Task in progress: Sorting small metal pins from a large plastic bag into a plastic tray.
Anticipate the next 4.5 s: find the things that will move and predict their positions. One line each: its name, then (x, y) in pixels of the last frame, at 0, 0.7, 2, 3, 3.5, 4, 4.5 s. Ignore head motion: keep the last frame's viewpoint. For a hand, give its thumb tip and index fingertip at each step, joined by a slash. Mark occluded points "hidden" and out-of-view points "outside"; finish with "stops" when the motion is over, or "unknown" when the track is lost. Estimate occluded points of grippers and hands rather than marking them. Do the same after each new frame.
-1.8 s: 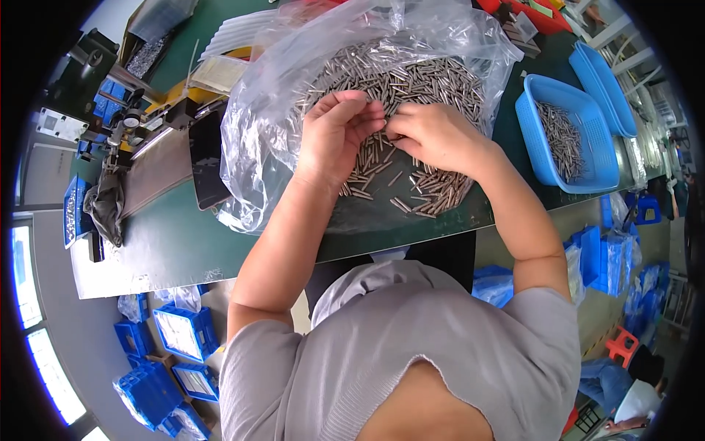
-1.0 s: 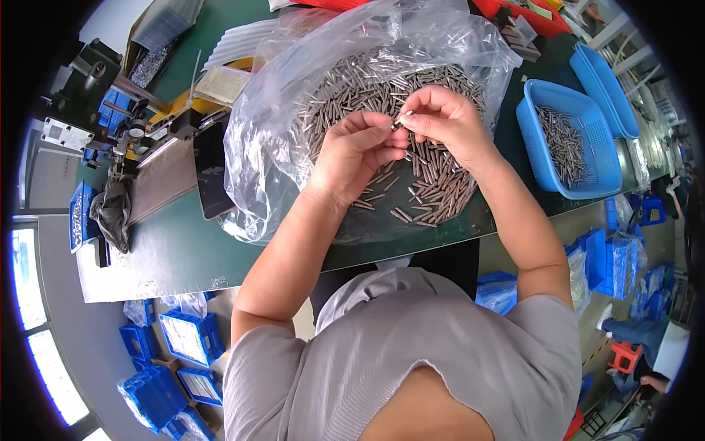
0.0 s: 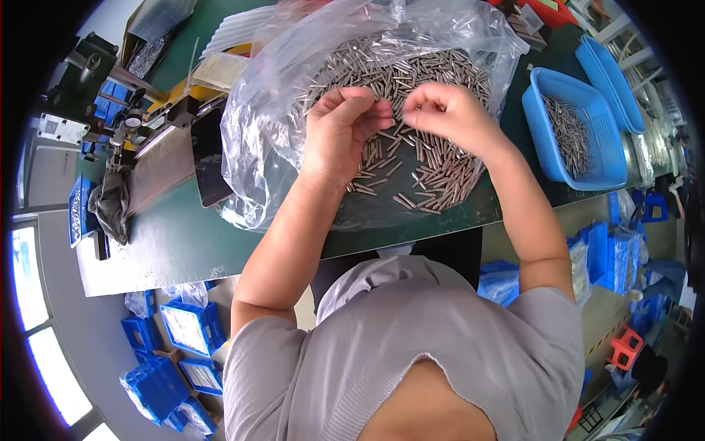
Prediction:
left hand: (364, 95)/(371, 92) (366, 94)/(371, 92) (391, 106)/(395, 107) (370, 93)/(371, 93) (368, 92)/(369, 93) (385, 104)/(391, 101) (386, 106)/(393, 104)
right hand: (419, 113)/(417, 109) (419, 134)/(418, 128) (425, 126)/(425, 125) (435, 89)/(428, 89) (412, 128)/(414, 124) (424, 93)/(415, 88) (409, 103)/(404, 103)

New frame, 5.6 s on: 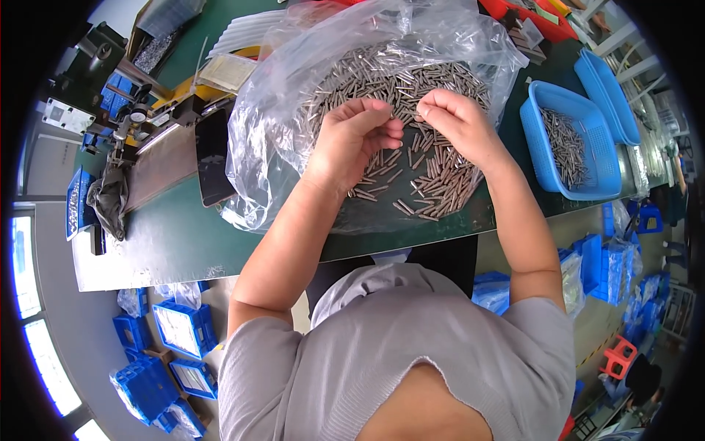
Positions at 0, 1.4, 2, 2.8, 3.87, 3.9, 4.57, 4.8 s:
left hand: (382, 107)/(387, 108) (365, 100)/(368, 99) (391, 116)/(396, 117) (362, 99)/(366, 96) (383, 115)/(389, 111) (382, 114)/(389, 111) (368, 111)/(373, 108) (374, 103)/(379, 101)
right hand: (421, 110)/(420, 112) (402, 129)/(407, 123) (408, 115)/(415, 114) (390, 139)/(394, 133) (414, 99)/(409, 98) (414, 100)/(408, 98) (565, 97)/(568, 98) (575, 120)/(575, 114)

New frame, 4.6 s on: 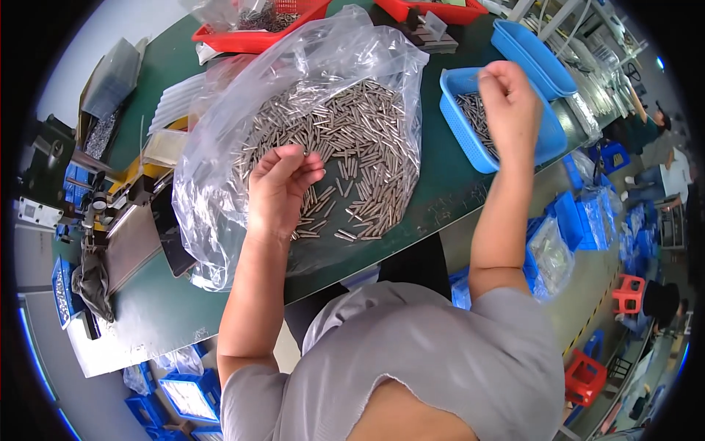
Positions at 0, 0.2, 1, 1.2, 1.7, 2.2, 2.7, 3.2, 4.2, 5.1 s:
right hand: (480, 76)/(484, 76) (499, 95)/(499, 89) (342, 174)/(342, 169) (343, 163)/(340, 156) (343, 150)/(340, 147) (333, 151)/(335, 149) (335, 152)/(333, 149) (336, 135)/(332, 130) (340, 123)/(337, 126) (349, 176)/(351, 172)

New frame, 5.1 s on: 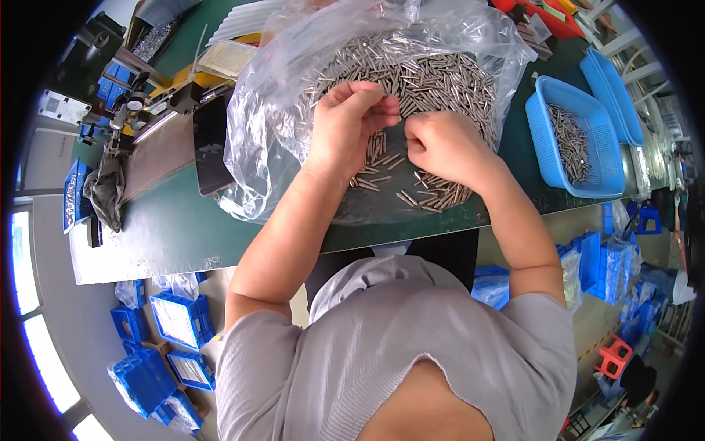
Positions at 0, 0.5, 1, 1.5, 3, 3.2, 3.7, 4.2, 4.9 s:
small metal pin: hidden hidden hidden hidden (410, 107) (439, 81) hidden hidden hidden
left hand: (374, 89)/(379, 88) (375, 89)/(380, 89) (374, 90)/(379, 89) (370, 87)/(375, 86) (396, 104)/(403, 103) (385, 97)/(393, 96) (369, 79)/(373, 79) stops
right hand: (418, 141)/(421, 137) (416, 156)/(421, 149) (410, 148)/(409, 138) (406, 141)/(414, 123) (419, 105)/(414, 102) (455, 78)/(452, 76) (565, 118)/(566, 107) (455, 204)/(453, 189) (459, 190)/(455, 167)

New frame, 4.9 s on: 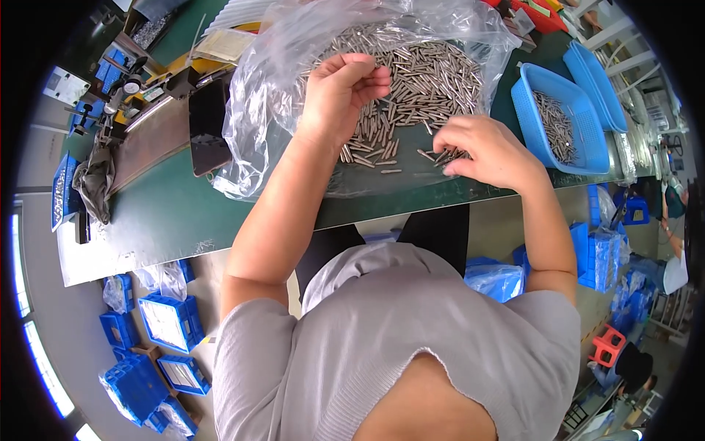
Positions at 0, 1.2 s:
left hand: (364, 60)/(369, 59) (352, 53)/(357, 53)
right hand: (452, 168)/(447, 146) (468, 109)/(473, 104)

